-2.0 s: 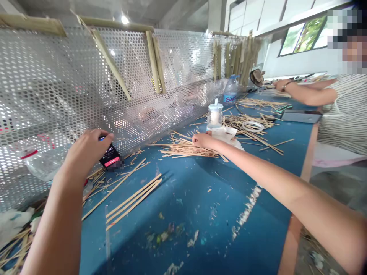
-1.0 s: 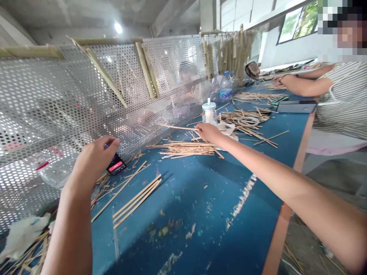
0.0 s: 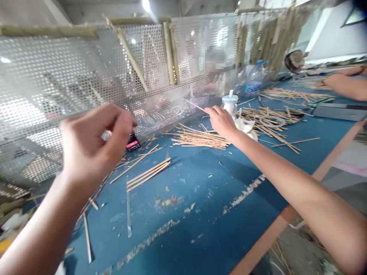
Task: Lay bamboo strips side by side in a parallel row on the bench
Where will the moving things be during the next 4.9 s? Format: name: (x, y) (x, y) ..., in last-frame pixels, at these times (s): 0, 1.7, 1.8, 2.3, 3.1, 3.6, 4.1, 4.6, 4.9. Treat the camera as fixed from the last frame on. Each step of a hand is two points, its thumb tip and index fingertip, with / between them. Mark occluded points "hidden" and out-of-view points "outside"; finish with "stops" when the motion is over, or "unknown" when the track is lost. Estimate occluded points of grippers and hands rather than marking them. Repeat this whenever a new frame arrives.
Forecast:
flat bamboo strip: hidden hidden hidden hidden (174, 148) (154, 186) stops
left hand: (120, 120)/(130, 131) (167, 265)/(175, 237) (167, 265)/(175, 237) (167, 264)/(175, 237) (170, 264)/(175, 242) (148, 228)/(155, 218) (146, 222)/(152, 213) (141, 213)/(144, 202) (141, 213)/(144, 202)
right hand: (212, 115)/(204, 109) (201, 138)/(199, 137) (202, 137)/(200, 137) (204, 134)/(205, 133) (175, 149)/(175, 151) (164, 179)/(160, 179) (161, 179)/(156, 180) (161, 181)/(156, 181) (162, 177)/(159, 175)

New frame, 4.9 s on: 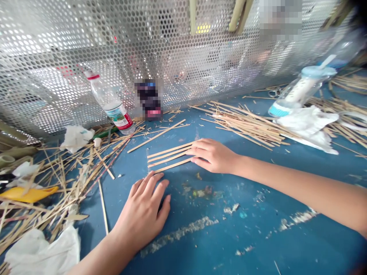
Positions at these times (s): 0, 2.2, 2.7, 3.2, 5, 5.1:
flat bamboo strip: hidden hidden hidden hidden (238, 105) (223, 123)
left hand: (166, 196)/(169, 184) (153, 115)/(143, 114) (150, 115)/(145, 114) (149, 115)/(145, 114) unknown
right hand: (193, 159)/(188, 156) (246, 115)/(241, 115) (230, 130)/(234, 118) (257, 105)/(256, 98) (239, 106)/(237, 106) (233, 121)/(229, 121)

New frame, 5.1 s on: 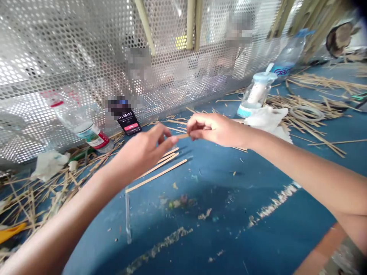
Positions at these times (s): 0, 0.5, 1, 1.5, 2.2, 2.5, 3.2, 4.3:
flat bamboo strip: (183, 136) (152, 188) (155, 183) (154, 185) (155, 184) stops
flat bamboo strip: hidden hidden hidden hidden hidden hidden (199, 121) (173, 165)
left hand: (171, 136)/(165, 139) (125, 199)/(124, 221) (118, 199)/(121, 198) (122, 205)/(127, 201) (126, 208)/(130, 200) (124, 206)/(129, 196) (124, 208)/(128, 195) (129, 223)/(131, 204)
right hand: (190, 134)/(189, 133) (173, 173)/(177, 175) (171, 168)/(175, 172) (171, 169)/(174, 173) (175, 172)/(179, 175) (188, 151)/(191, 152) (208, 125)/(206, 123) (176, 164)/(175, 165)

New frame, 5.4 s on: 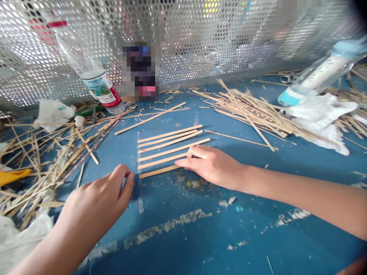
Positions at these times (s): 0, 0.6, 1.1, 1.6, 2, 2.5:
left hand: (130, 177)/(125, 180) (137, 198)/(144, 184) (131, 203)/(146, 188) (135, 208)/(149, 189) (135, 209)/(147, 191) (139, 209)/(146, 193)
right hand: (188, 166)/(176, 165) (189, 164)/(176, 165) (189, 162)/(177, 164) (189, 164)/(177, 164) (188, 163)/(177, 166) (190, 160)/(187, 162)

